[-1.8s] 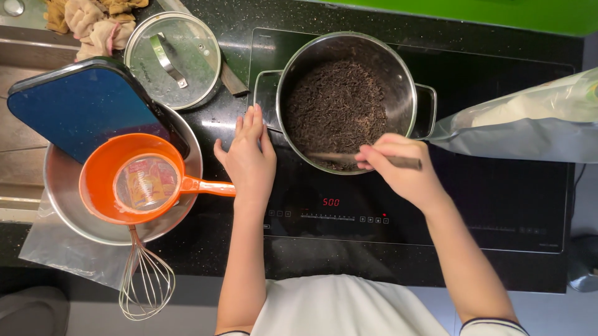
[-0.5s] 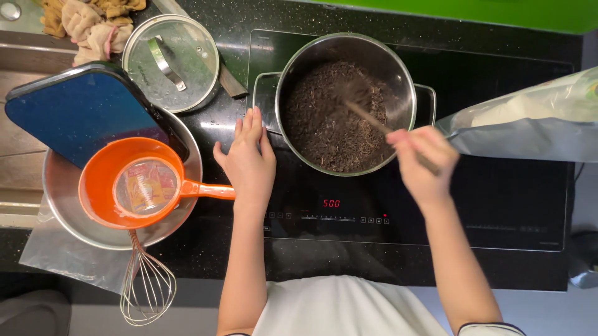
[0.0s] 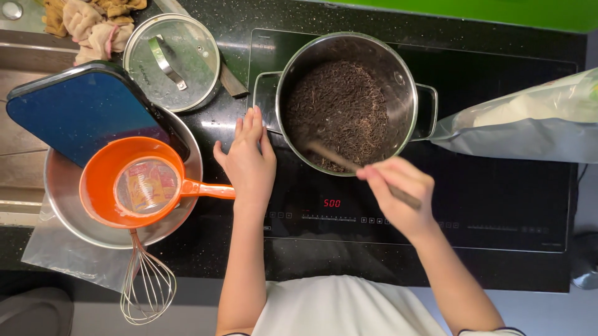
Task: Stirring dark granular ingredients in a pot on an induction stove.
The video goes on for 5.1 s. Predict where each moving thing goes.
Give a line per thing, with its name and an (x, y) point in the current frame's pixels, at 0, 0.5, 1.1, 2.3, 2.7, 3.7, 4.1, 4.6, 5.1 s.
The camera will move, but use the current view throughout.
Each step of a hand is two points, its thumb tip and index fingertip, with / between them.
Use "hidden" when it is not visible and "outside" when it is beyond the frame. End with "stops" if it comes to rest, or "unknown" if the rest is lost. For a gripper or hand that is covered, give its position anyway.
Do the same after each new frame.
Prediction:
pair of wooden chopsticks: (364, 175) (415, 127) (345, 128) (413, 150) (413, 149) (397, 136) (410, 152) (411, 158) (414, 161)
left hand: (262, 131)/(257, 109) (262, 132)/(257, 110) (262, 133)/(257, 110) (353, 114)/(344, 85) (355, 116)/(346, 87) (294, 210)/(308, 184) (291, 239)/(313, 203) (293, 245)/(314, 208) (295, 245)/(316, 208)
right hand: (369, 169)/(364, 170) (415, 113)/(410, 120) (336, 115)/(334, 124) (412, 137)/(409, 143) (410, 137)/(408, 142) (402, 129)/(398, 131) (424, 142)/(416, 149) (426, 149)/(417, 156) (428, 150)/(419, 158)

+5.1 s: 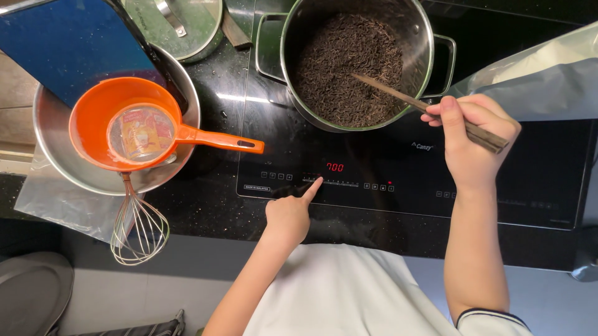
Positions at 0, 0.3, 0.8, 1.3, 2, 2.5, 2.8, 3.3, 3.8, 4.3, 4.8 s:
pair of wooden chopsticks: (429, 110) (431, 111) (409, 72) (367, 113) (429, 79) (384, 111) (402, 116) (381, 51) (349, 89) (406, 106) (450, 63)
left hand: (294, 214)/(318, 176) (308, 160)/(304, 136) (263, 113)/(252, 85) (266, 115)/(258, 81) (273, 117)/(260, 84) (271, 118)/(259, 84) stops
right hand: (446, 95)/(435, 107) (448, 94)/(436, 105) (421, 69)/(414, 69) (382, 111)/(369, 112) (447, 71)/(430, 75) (402, 103)/(387, 109) (416, 85)/(399, 104) (399, 28)/(380, 47) (353, 61)/(340, 83) (407, 92)/(400, 109) (472, 37)/(447, 59)

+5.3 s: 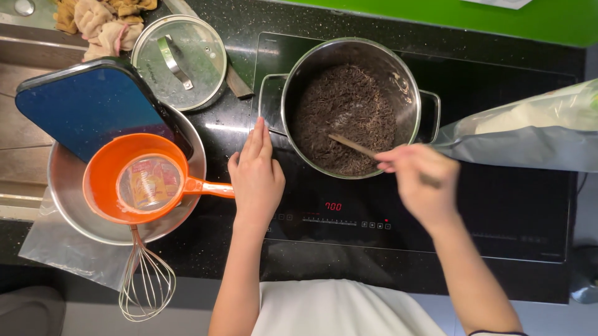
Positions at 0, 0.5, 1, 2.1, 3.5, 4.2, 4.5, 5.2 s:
pair of wooden chopsticks: (384, 159) (367, 98) (382, 160) (359, 119) (368, 170) (414, 125) (379, 163) (379, 136)
right hand: (399, 150)/(383, 155) (384, 83)/(370, 90) (378, 147)/(373, 163) (364, 108)/(353, 116) (386, 154)/(369, 168) (439, 117)/(417, 126) (398, 151)/(379, 159) (388, 121)/(373, 134)

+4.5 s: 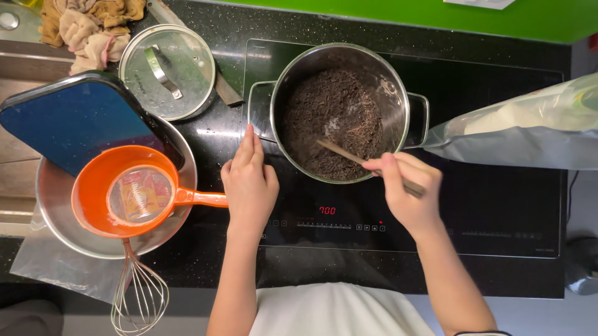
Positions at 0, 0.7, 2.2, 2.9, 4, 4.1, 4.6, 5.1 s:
pair of wooden chopsticks: (370, 166) (369, 139) (385, 160) (378, 139) (425, 127) (412, 114) (351, 147) (400, 152)
right hand: (387, 154)/(369, 161) (377, 124)/(364, 137) (390, 134)/(379, 156) (396, 123)/(376, 138) (450, 107)/(426, 121) (422, 98)/(413, 105) (351, 126)/(342, 145) (395, 138)/(392, 151)

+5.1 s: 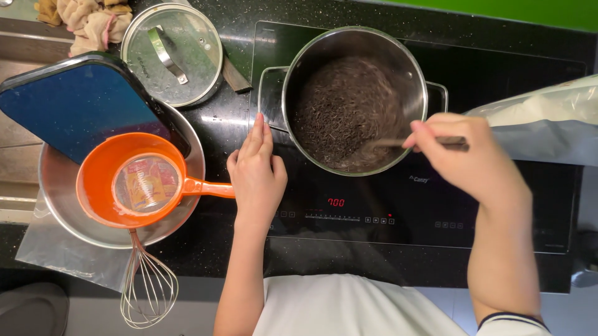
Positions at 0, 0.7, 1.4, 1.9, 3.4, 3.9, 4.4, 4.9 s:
pair of wooden chopsticks: (418, 143) (374, 99) (415, 148) (415, 112) (402, 102) (387, 154) (368, 154) (415, 121)
right hand: (414, 128)/(409, 142) (374, 91)/(364, 97) (447, 118)/(419, 143) (438, 93)/(414, 107) (415, 96)/(402, 99) (404, 136)/(385, 146) (377, 137)/(364, 145) (430, 101)/(413, 109)

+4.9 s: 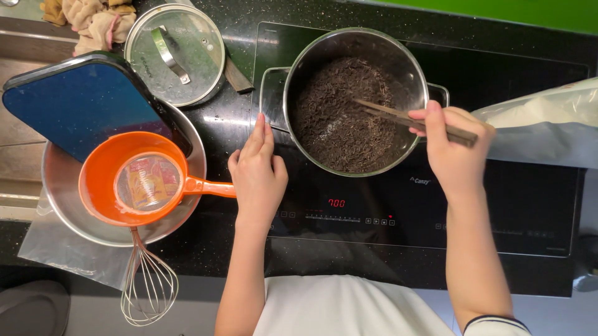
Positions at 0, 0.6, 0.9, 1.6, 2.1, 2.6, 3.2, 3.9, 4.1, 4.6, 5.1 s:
pair of wooden chopsticks: (416, 122) (370, 129) (411, 138) (355, 131) (440, 135) (426, 141) (371, 107) (396, 156) (399, 172) (427, 134) (403, 157)
right hand: (431, 103)/(414, 111) (375, 124)/(366, 132) (413, 126)/(403, 136) (359, 115)/(345, 124) (449, 119)/(427, 128) (430, 112)/(416, 131) (373, 95)/(359, 107) (404, 145)/(390, 151) (416, 159)/(398, 165) (445, 123)/(428, 131) (417, 145)/(400, 151)

